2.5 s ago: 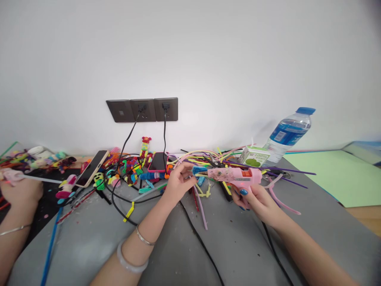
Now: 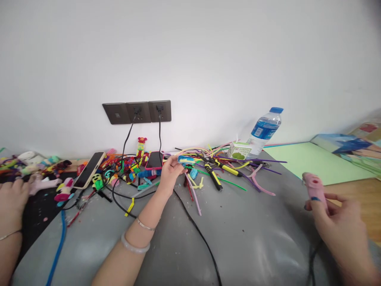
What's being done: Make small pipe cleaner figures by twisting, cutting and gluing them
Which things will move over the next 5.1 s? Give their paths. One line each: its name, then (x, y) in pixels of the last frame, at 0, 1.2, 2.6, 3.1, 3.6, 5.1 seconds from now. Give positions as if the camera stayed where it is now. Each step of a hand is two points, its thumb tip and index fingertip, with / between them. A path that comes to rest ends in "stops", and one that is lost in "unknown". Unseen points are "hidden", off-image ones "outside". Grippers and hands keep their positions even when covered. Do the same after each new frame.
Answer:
pink hot glue gun: (315, 191) (287, 189) stops
short yellow pipe cleaner piece: (201, 182) (207, 183) hidden hidden hidden (201, 158)
right hand: (305, 197)/(317, 198) (204, 177)/(205, 179) (200, 167)/(199, 167) (192, 176)/(189, 177) (194, 178)/(193, 179) (207, 156)/(206, 158)

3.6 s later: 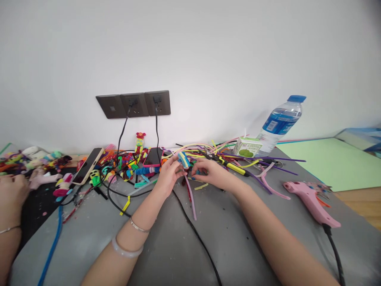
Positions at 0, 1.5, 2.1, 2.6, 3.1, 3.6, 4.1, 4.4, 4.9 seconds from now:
blue and yellow pipe cleaner figure: (184, 160) (185, 161) (187, 163) (191, 167) (192, 168) (193, 168) (193, 167) stops
short yellow pipe cleaner piece: hidden (199, 156) (201, 164) (195, 167) (196, 169) (195, 168) (194, 167) stops
left hand: (183, 161)/(183, 157) (183, 163)/(183, 158) (185, 163)/(186, 161) (191, 167)/(193, 164) (193, 167)/(194, 166) (194, 167)/(194, 165) (192, 164)/(188, 168) (193, 166)/(189, 168) (198, 173)/(189, 169)
right hand: (194, 177)/(192, 178) (208, 154)/(207, 156) (206, 157)/(207, 155) (199, 159)/(201, 160) (198, 160)/(200, 161) (198, 160)/(199, 161) (199, 160)/(200, 160) stops

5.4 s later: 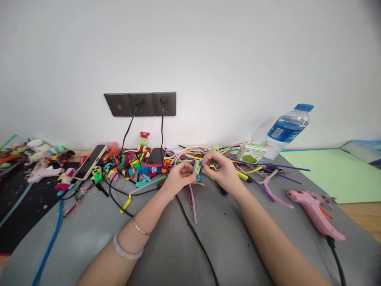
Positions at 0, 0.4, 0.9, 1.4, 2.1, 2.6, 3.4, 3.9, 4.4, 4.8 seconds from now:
left hand: (202, 176)/(193, 172) (200, 173)/(193, 170) (200, 175)/(194, 169) (198, 176)/(193, 169) (197, 173)/(194, 167) (196, 171)/(192, 165) (193, 170)/(191, 168) (191, 169)/(190, 167) (194, 169)/(189, 161) (193, 168)/(190, 162)
right hand: (205, 165)/(205, 165) (204, 161)/(204, 163) (204, 162)/(202, 160) (204, 163)/(202, 161) (201, 166)/(198, 162) (202, 165)/(203, 165) (200, 168)/(202, 169) (200, 165)/(200, 167) (199, 164)/(199, 162) (197, 165)/(199, 162)

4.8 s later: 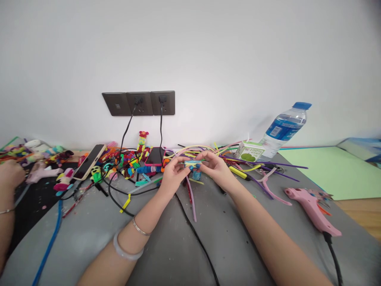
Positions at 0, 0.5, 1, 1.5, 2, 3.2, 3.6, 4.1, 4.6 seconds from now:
blue and yellow pipe cleaner figure: (193, 164) (192, 162) (190, 163) (189, 162) (191, 163) (190, 164) (190, 163) (195, 167) (202, 188)
left hand: (192, 167)/(189, 161) (191, 166)/(188, 157) (192, 166)/(187, 158) (191, 167)/(186, 159) (191, 166)/(187, 160) (190, 162)/(184, 158) (189, 162)/(185, 159) (196, 170)/(191, 165) (203, 190)/(203, 183)
right hand: (196, 164)/(198, 161) (196, 164)/(198, 159) (195, 164)/(196, 163) (196, 164)/(196, 163) (197, 162)/(195, 163) (194, 167)/(191, 162) (195, 166)/(191, 158) (205, 156)/(203, 152) (210, 153)/(210, 149)

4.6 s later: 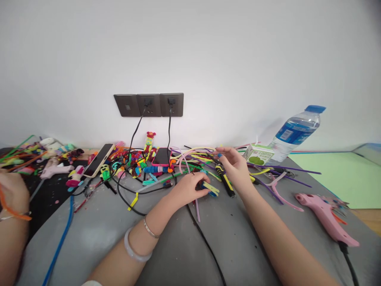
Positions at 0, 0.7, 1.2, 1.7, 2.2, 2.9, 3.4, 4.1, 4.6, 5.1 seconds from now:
pink hot glue gun: (321, 210) (321, 210) (321, 210) (321, 210) (321, 210) (321, 210) (319, 210) (239, 157) (206, 158) (207, 156)
translucent glue stick: hidden hidden hidden (189, 152) (183, 155) (319, 165) (334, 227) (300, 229) (255, 200) (254, 193)
left hand: (210, 191)/(210, 185) (183, 167)/(187, 167) (176, 174)/(182, 172) (177, 154)/(176, 155) (155, 142)/(155, 148) (199, 163)/(197, 164) (196, 164)/(193, 155) (226, 193)/(228, 193) (220, 178)/(218, 179) (217, 179)/(214, 185)
right hand: (219, 154)/(218, 150) (217, 154)/(206, 159) (219, 153)/(208, 158) (212, 158)/(207, 159) (218, 159)/(200, 160) (283, 146)/(274, 156) (312, 223)/(333, 225) (250, 177)/(261, 187) (217, 173)/(222, 180) (226, 163)/(222, 172)

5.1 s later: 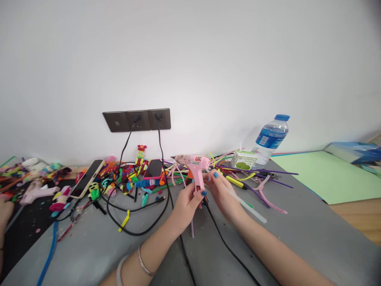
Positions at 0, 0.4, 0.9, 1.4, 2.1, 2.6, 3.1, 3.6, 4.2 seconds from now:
translucent glue stick: (240, 200) (250, 170) (247, 171) (258, 172) (255, 171) (270, 179) (274, 183) (257, 171) (253, 173)
left hand: (206, 189)/(205, 194) (204, 189)/(199, 199) (209, 195)/(201, 205) (209, 195)/(199, 203) (209, 195)/(199, 205) (206, 194)/(198, 202) stops
right hand: (212, 172)/(210, 181) (238, 157)/(236, 163) (236, 156)/(234, 170) (242, 156)/(237, 169) (240, 157)/(240, 170) (246, 160)/(237, 172) (247, 161)/(238, 173) (232, 165)/(233, 169) (226, 168)/(230, 176)

